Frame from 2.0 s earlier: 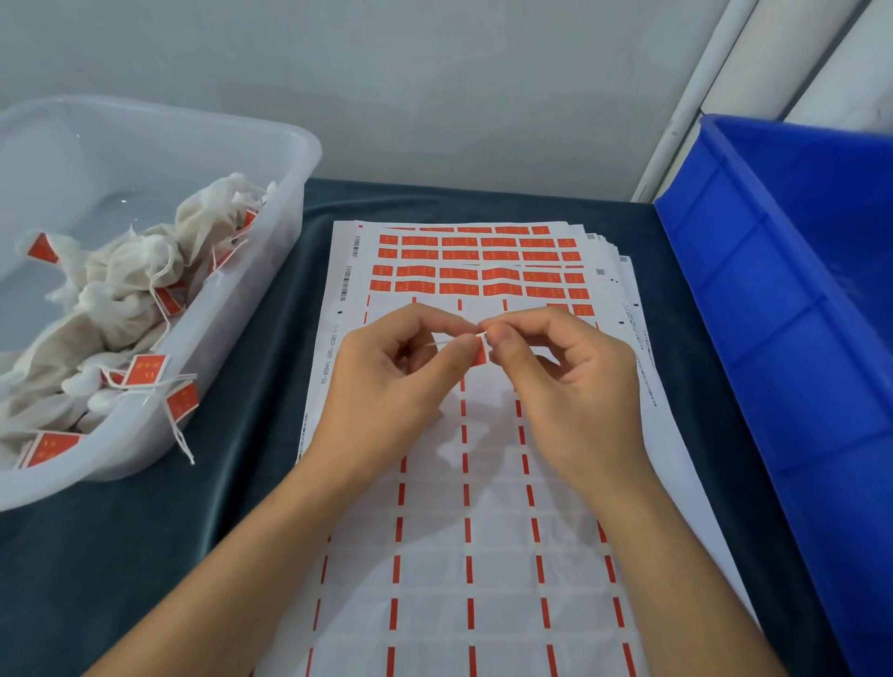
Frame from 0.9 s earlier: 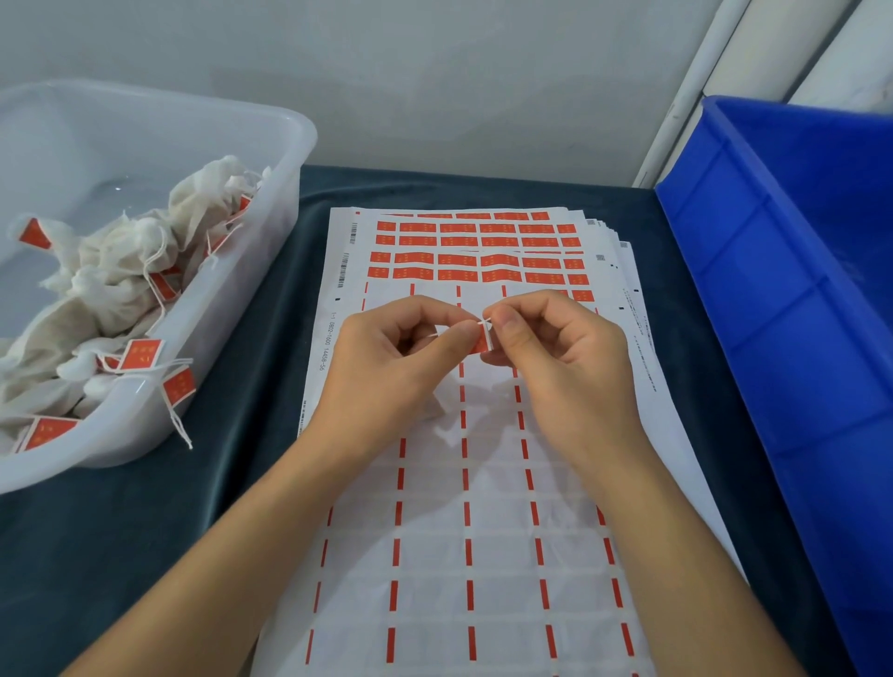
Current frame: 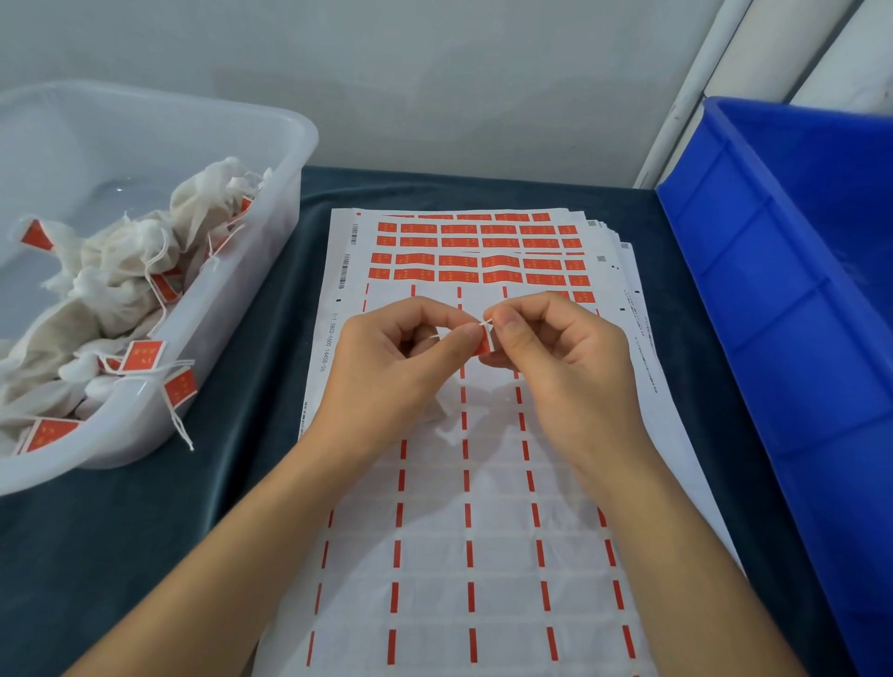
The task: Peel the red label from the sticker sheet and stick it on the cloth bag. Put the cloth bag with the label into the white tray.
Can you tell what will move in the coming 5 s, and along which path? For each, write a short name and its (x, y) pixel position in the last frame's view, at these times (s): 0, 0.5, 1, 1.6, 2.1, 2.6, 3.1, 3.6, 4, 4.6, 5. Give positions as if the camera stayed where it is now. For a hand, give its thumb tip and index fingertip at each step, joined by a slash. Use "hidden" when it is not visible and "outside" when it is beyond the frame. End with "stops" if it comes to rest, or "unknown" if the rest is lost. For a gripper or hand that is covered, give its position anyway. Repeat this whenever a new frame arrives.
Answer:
small white cloth bag: (431, 409) (429, 410) (430, 411) hidden hidden hidden (401, 359) hidden hidden hidden hidden
red label: (484, 339) (475, 335) (477, 339) (478, 351) (480, 354) (474, 355) (450, 310) hidden hidden hidden hidden
left hand: (473, 321)/(480, 329) (458, 318)/(471, 332) (456, 322)/(466, 337) (466, 328)/(474, 344) (468, 333)/(472, 345) (466, 332)/(471, 339) (376, 307)/(380, 317) outside (2, 271)/(22, 242) (552, 392)/(560, 378) (526, 414)/(550, 395)
right hand: (501, 311)/(488, 312) (479, 336)/(480, 305) (484, 339)/(478, 310) (486, 330)/(478, 332) (485, 332)/(478, 333) (480, 329)/(477, 332) (439, 283)/(444, 288) (46, 287)/(47, 296) (74, 238)/(71, 249) (554, 404)/(538, 406) (522, 391)/(513, 384)

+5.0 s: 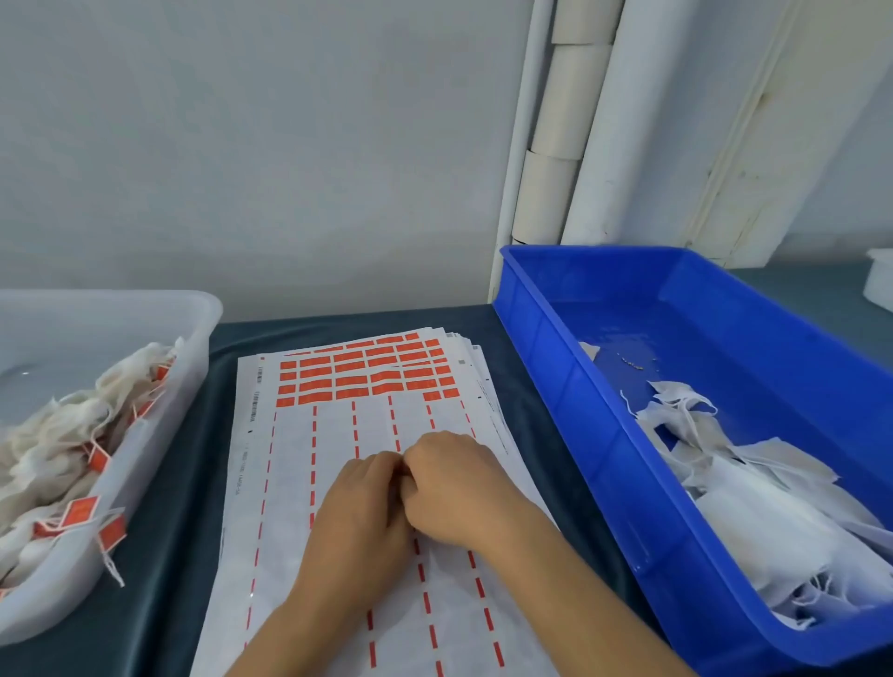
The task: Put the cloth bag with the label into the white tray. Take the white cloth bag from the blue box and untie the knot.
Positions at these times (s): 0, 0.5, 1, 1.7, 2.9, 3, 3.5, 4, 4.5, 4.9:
small white cloth bag: (679, 395) (679, 395) (673, 397) (669, 362) (308, 464) (309, 467) (314, 471) (318, 465) (326, 457) (333, 451)
sticker sheet with red labels: (366, 530) (366, 530) (371, 531) (377, 530) (374, 514) stops
left hand: (409, 491)/(420, 471) (424, 489)/(430, 462) (443, 497)/(446, 469) (455, 500)/(458, 473) (308, 429)/(314, 443) (309, 432)/(317, 446) (323, 431)/(340, 450) (335, 441)/(336, 472) (337, 438)/(344, 478) (329, 428)/(343, 457)
right hand: (401, 473)/(397, 470) (566, 351)/(556, 368) (719, 402)/(686, 382) (706, 365)/(706, 354) (323, 427)/(321, 426) (326, 428)/(325, 426) (338, 427)/(340, 433) (362, 412)/(362, 415) (390, 396)/(394, 402) (393, 385)/(395, 388)

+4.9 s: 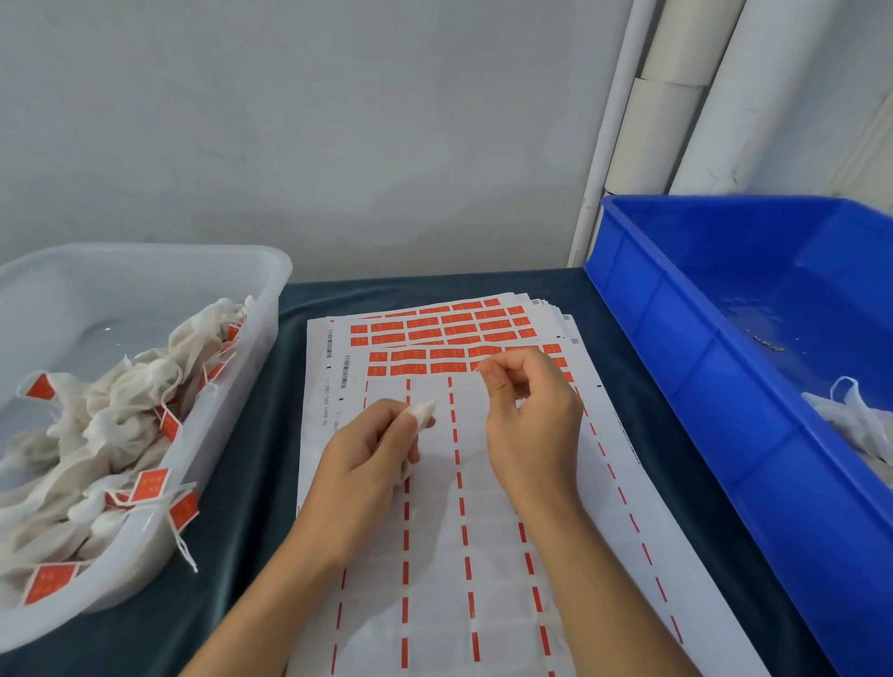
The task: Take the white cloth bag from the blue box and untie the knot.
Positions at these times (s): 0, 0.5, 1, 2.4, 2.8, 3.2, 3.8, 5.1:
small white cloth bag: (413, 430) (427, 432) (404, 421) (409, 430) (408, 425) (405, 428) (409, 434) (425, 446)
left hand: (415, 406)/(428, 440) (421, 416)/(433, 455) (400, 396)/(421, 414) (413, 390)/(441, 416) (405, 390)/(426, 429) (420, 418)/(420, 442) (427, 422)/(426, 431) (419, 416)/(436, 462)
right hand: (487, 358)/(489, 362) (496, 360)/(499, 362) (453, 382)/(435, 347) (430, 400)/(431, 396) (419, 409)/(423, 403) (426, 408)/(422, 408) (426, 405)/(422, 406) (517, 354)/(506, 344)

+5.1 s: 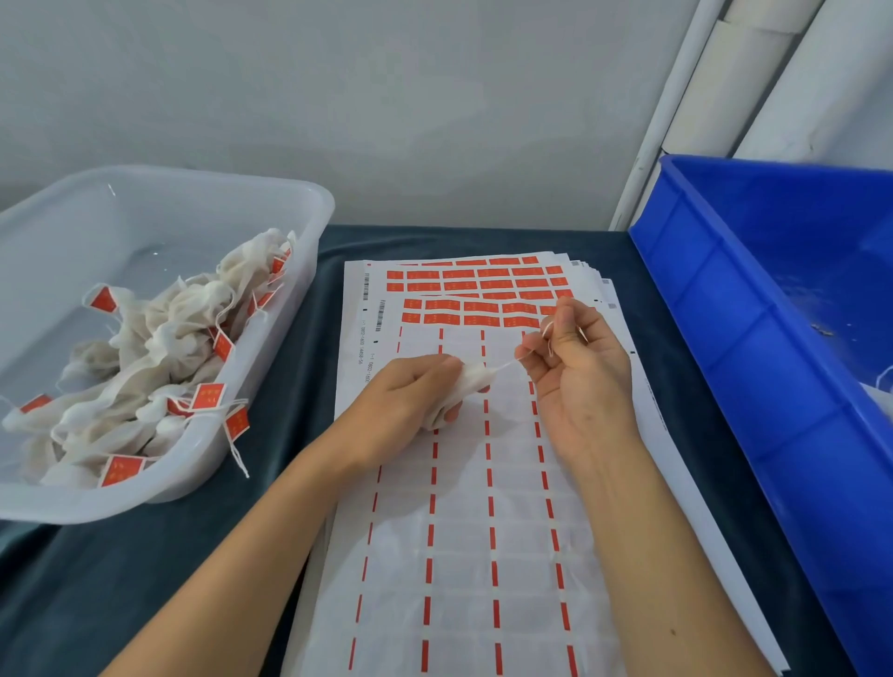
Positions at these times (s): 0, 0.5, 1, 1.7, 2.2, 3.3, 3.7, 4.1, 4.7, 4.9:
small white cloth bag: (459, 389) (439, 377) (443, 373) (428, 352) (442, 377) (446, 363) (433, 364) stops
left hand: (457, 360)/(468, 406) (442, 343)/(455, 384) (444, 341)/(465, 374) (439, 328)/(462, 343) (460, 370)/(460, 381) (459, 343)/(467, 350) (454, 349)/(461, 363) (459, 349)/(465, 382) (446, 345)/(470, 363) (448, 343)/(472, 360)
right hand: (558, 310)/(548, 299) (547, 316)/(539, 313) (468, 342)/(468, 336) (450, 360)/(452, 354) (464, 348)/(460, 348) (465, 348)/(461, 352) (456, 349)/(455, 337) (464, 340)/(466, 333) (456, 365)/(460, 341) (457, 360)/(466, 340)

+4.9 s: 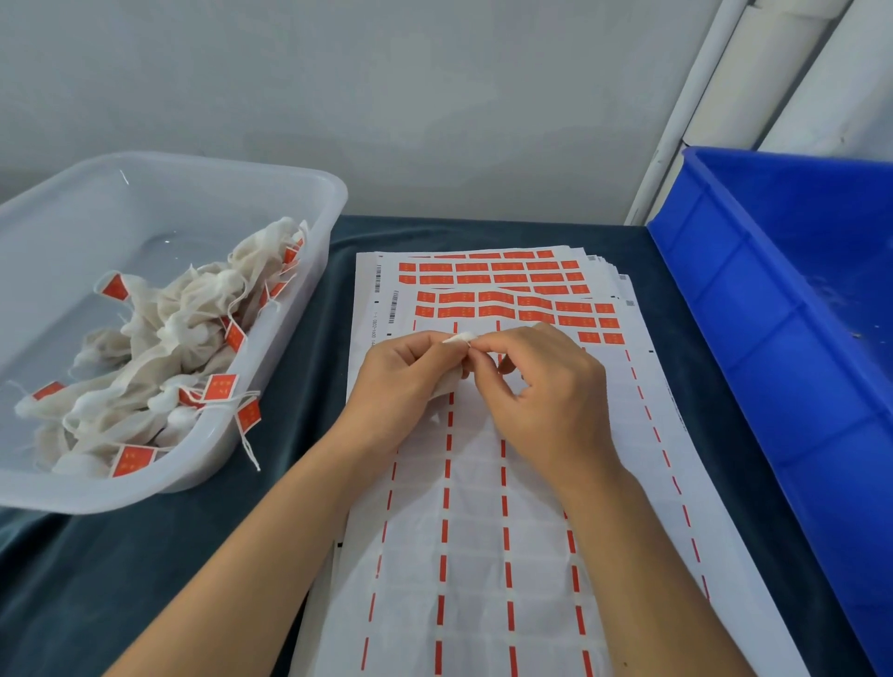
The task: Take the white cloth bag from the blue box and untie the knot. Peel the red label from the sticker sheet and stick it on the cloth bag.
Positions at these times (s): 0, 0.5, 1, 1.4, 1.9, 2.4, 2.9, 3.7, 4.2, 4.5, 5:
small white cloth bag: (451, 364) (460, 363) (441, 367) (441, 371) (440, 373) (436, 373) (436, 374) (471, 390) stops
red label: (601, 338) (601, 338) (601, 338) (601, 338) (601, 338) (601, 338) (594, 328) (580, 309) (574, 321) (575, 316) (584, 317)
left hand: (463, 337)/(487, 355) (476, 340)/(474, 346) (479, 352)/(490, 363) (476, 356)/(480, 355) (472, 357)/(482, 351) (475, 359)/(479, 355) (471, 353)/(471, 353) (496, 382)/(497, 381) stops
right hand: (472, 355)/(481, 335) (490, 351)/(489, 350) (529, 340)/(524, 338) (515, 335)/(503, 337) (499, 325)/(479, 334) (498, 357)/(493, 368) (610, 299)/(607, 310) (574, 297)/(576, 324) (563, 306)/(575, 319) (573, 302)/(576, 321) (569, 310)/(587, 322)

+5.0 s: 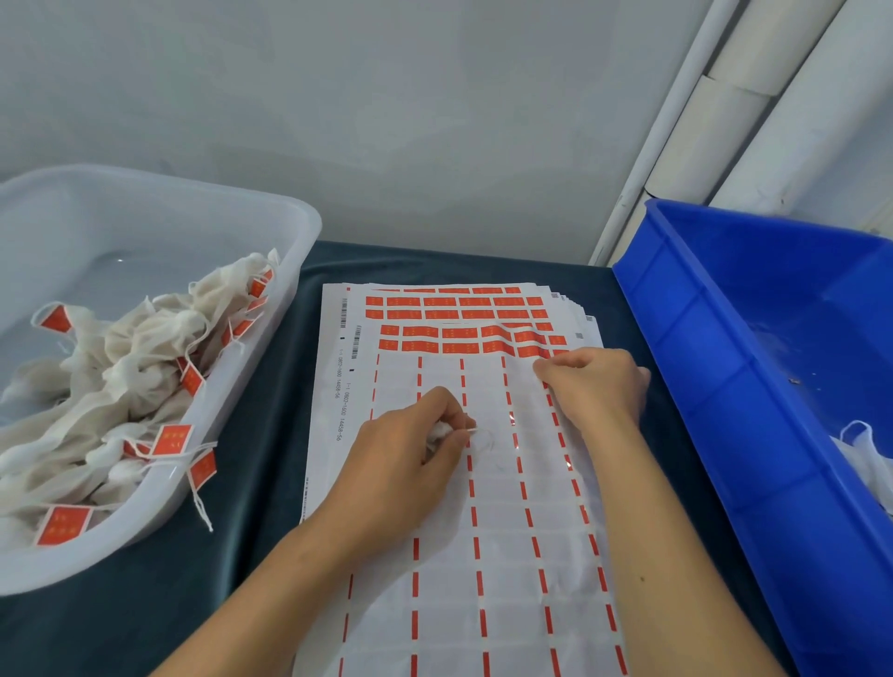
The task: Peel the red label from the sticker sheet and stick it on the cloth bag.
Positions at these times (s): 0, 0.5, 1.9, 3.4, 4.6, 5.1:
small white cloth bag: (438, 436) (439, 434) (430, 443) (422, 450) (428, 457) (427, 465)
red label: (553, 359) (552, 356) (635, 323) (473, 410) (456, 394) (464, 401)
left hand: (465, 427)/(467, 429) (463, 426)/(466, 425) (445, 394)/(446, 396) (450, 397)/(465, 408) (437, 385)/(454, 403) (454, 400)/(460, 411)
right hand: (539, 350)/(555, 362) (537, 353)/(552, 362) (655, 316)/(645, 323) (473, 402)/(465, 402) (465, 408)/(460, 389) (478, 401)/(474, 404)

